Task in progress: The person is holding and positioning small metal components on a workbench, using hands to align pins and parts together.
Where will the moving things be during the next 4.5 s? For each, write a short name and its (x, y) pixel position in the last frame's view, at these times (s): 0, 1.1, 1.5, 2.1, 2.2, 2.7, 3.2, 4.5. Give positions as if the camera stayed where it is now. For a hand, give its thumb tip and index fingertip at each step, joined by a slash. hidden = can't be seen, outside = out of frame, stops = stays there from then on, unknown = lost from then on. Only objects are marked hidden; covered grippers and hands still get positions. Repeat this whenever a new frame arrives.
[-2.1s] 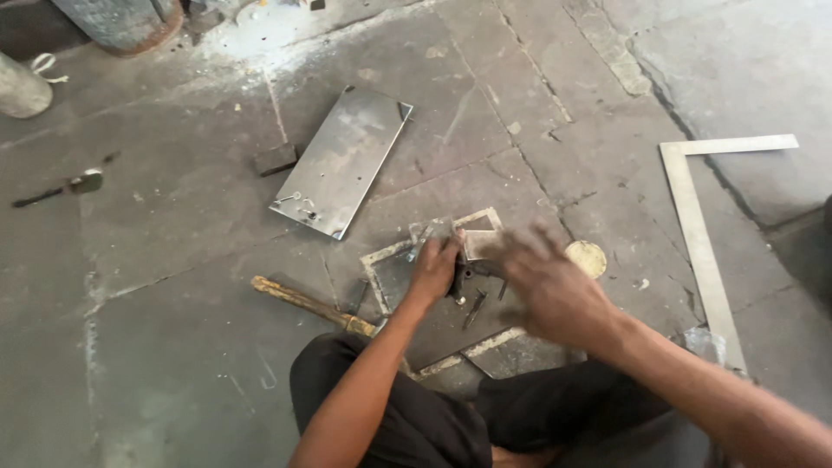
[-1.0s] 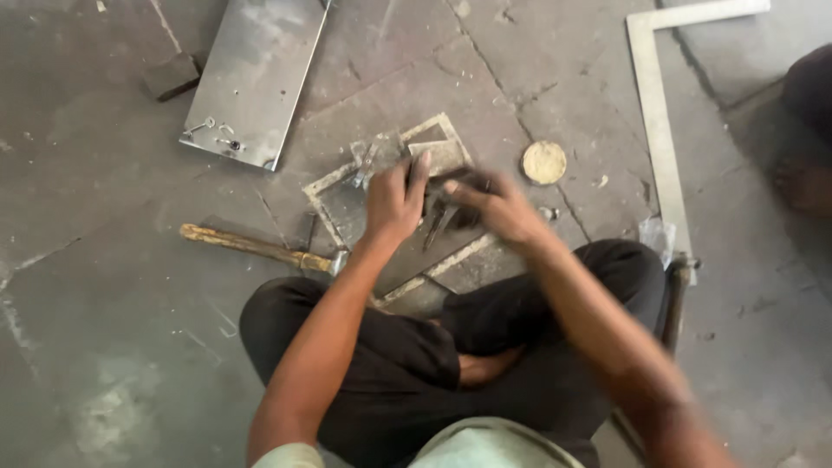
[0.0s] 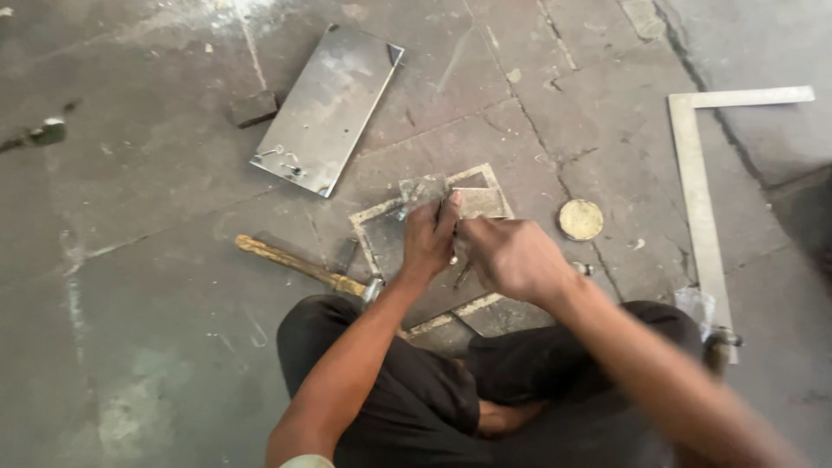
T-handle tap wrench: (464, 231) (471, 226) (502, 245) (506, 254) (509, 242) (508, 251) (510, 236) (488, 208)
small flat metal strip: (454, 227) (460, 224) (473, 227) (475, 232) (466, 238) (485, 231) (484, 219) (459, 190)
left hand: (460, 197)/(459, 223) (462, 195)/(464, 228) (484, 208)/(472, 217) (487, 216)/(474, 231) (476, 202)/(469, 235) (497, 214)/(481, 224) (488, 203)/(478, 214) (464, 186)/(453, 192)
right hand: (465, 246)/(461, 227) (492, 250)/(485, 224) (505, 220)/(490, 218) (508, 231)/(490, 231) (519, 243)/(512, 222) (512, 225)/(490, 231) (521, 211)/(503, 215) (501, 193)/(488, 200)

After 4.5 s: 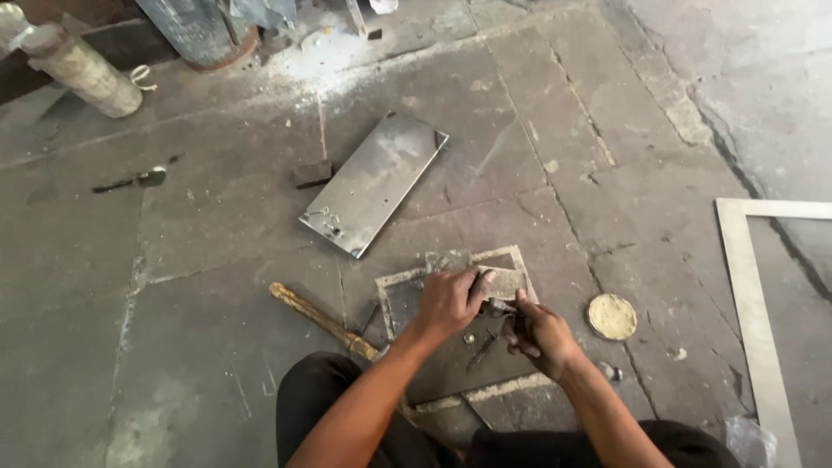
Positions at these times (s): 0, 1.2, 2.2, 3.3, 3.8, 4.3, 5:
T-handle tap wrench: (507, 308) (507, 315) (498, 332) (488, 309) (494, 312) (488, 307) (489, 317)
small flat metal strip: (480, 286) (470, 294) (462, 315) (453, 297) (462, 294) (460, 293) (456, 301)
left hand: (482, 283)/(475, 288) (479, 280)/(469, 295) (472, 287)/(462, 305) (463, 278)/(456, 304) (464, 274)/(454, 305) (462, 276)/(460, 306) (460, 279)/(453, 307)
right hand: (520, 296)/(510, 301) (523, 292)/(510, 281) (508, 321)/(511, 297) (517, 320)/(517, 291) (512, 321)/(509, 295) (502, 322)/(505, 288) (512, 296)/(488, 306)

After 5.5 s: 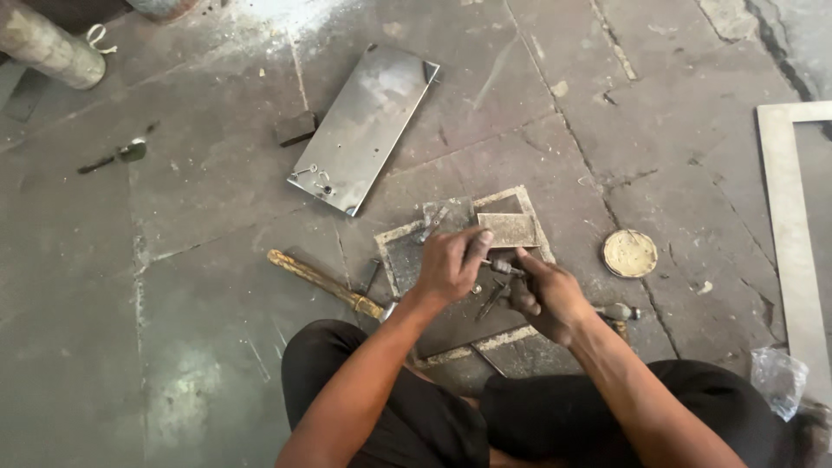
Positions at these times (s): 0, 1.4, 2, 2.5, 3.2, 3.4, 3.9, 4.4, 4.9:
T-handle tap wrench: (507, 268) (497, 266) (521, 274) (519, 265) (502, 250) (504, 257) (506, 254) (502, 245) (523, 254)
small flat metal strip: (476, 247) (463, 248) (520, 253) (517, 240) (479, 215) (481, 216) (468, 216) (460, 212) (500, 242)
left hand: (481, 233)/(481, 243) (471, 216)/(460, 257) (527, 250)/(502, 258) (523, 251)/(507, 224) (490, 219)/(493, 210) (485, 220)/(493, 214) (474, 213)/(483, 212) (473, 208)/(483, 211) (515, 244)/(517, 228)
right hand: (526, 246)/(500, 260) (514, 273)/(492, 262) (505, 284)/(519, 265) (516, 276)/(513, 262) (518, 261)/(509, 236) (524, 261)/(502, 257) (517, 262)/(491, 256) (512, 259)/(507, 226) (500, 273)/(513, 246)

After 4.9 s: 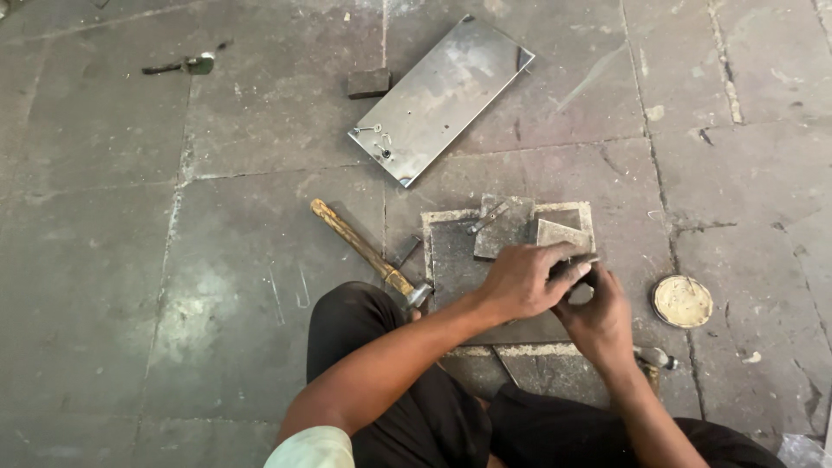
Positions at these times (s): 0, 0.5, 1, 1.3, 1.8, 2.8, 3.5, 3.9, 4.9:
T-handle tap wrench: (581, 279) (576, 289) (589, 292) (588, 300) (606, 299) (564, 296) (566, 303) (621, 260) (546, 281)
small flat metal strip: (576, 264) (574, 267) (587, 267) (600, 266) (607, 277) (569, 249) (527, 229) (514, 219) (514, 219)
small flat metal strip: (531, 317) (531, 317) (531, 317) (531, 317) (531, 317) (531, 317) (531, 317) (529, 306) (519, 263)
left hand: (583, 268)/(587, 252) (585, 274)/(584, 256) (593, 277)/(592, 259) (596, 282)/(597, 264) (601, 299)/(603, 277) (576, 255)/(567, 245) (528, 257)/(523, 242) (529, 300)/(530, 294) (530, 225)/(565, 242)
right hand: (551, 292)/(571, 267) (563, 297)/(560, 289) (568, 305)/(572, 274) (572, 308)/(572, 276) (581, 302)/(587, 281) (551, 302)/(560, 300) (564, 303)/(569, 293) (620, 267)/(625, 258) (550, 303)/(545, 274)

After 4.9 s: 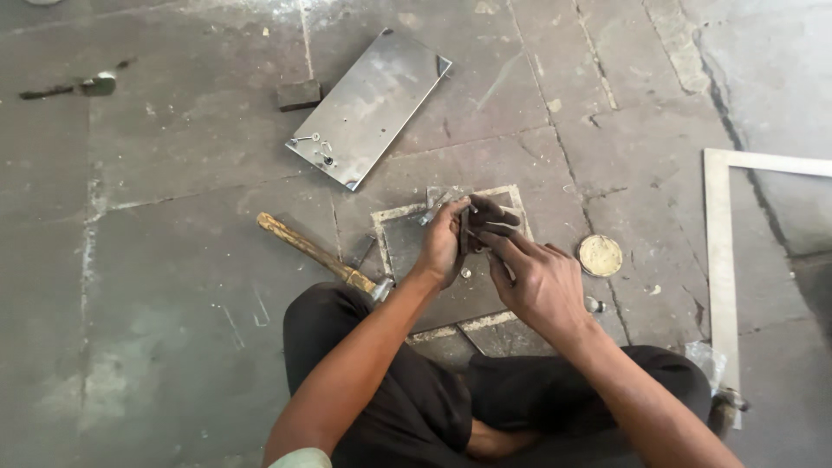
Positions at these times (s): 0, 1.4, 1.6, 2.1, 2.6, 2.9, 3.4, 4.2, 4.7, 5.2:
T-handle tap wrench: (489, 243) (487, 230) (475, 231) (498, 237) (516, 256) (499, 242) (519, 252) (497, 238) (516, 224) (501, 229)
small flat metal strip: (464, 231) (463, 226) (456, 220) (460, 218) (496, 234) (475, 219) (495, 230) (476, 218) (486, 202) (479, 200)
left hand: (461, 201)/(492, 211) (467, 189)/(505, 214) (458, 188)/(491, 217) (457, 171)/(509, 180) (509, 221)/(517, 205) (488, 181)/(480, 205) (515, 210)/(511, 211) (489, 182)/(487, 208) (505, 181)/(497, 189) (503, 189)/(499, 191)
right hand: (495, 261)/(487, 237) (491, 259)/(478, 239) (477, 266)/(469, 246) (501, 250)/(493, 233) (496, 242)/(490, 228) (516, 239)/(508, 220) (518, 228)/(508, 215) (515, 239)/(507, 222) (514, 211)/(503, 200) (493, 210)/(485, 199)

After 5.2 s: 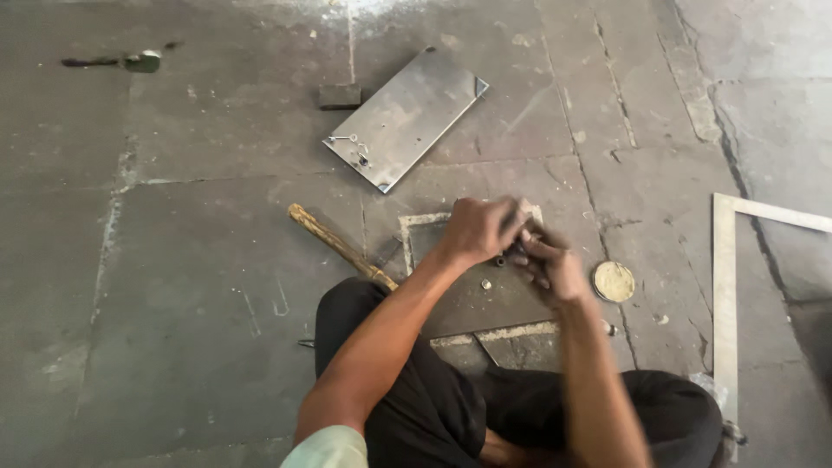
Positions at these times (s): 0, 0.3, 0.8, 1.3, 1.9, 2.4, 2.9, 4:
T-handle tap wrench: (524, 247) (539, 249) (534, 251) (536, 224) (529, 230) (540, 229) (550, 253) (532, 239)
small flat metal strip: (512, 217) (506, 235) (517, 224) (506, 208) (524, 221) (525, 213) (535, 213) (528, 234)
left hand: (524, 212)/(517, 215) (515, 203)/(511, 230) (529, 208)/(516, 220) (526, 207)/(515, 220) (524, 192)/(523, 220) (531, 189)/(524, 220) (542, 203)/(528, 215) (532, 212)/(532, 237)
right hand: (519, 229)/(510, 219) (559, 241)/(553, 225) (539, 223)/(528, 218) (530, 232)/(522, 226) (537, 241)/(535, 229) (552, 274)/(548, 216) (550, 219)/(544, 227) (541, 273)/(529, 226)

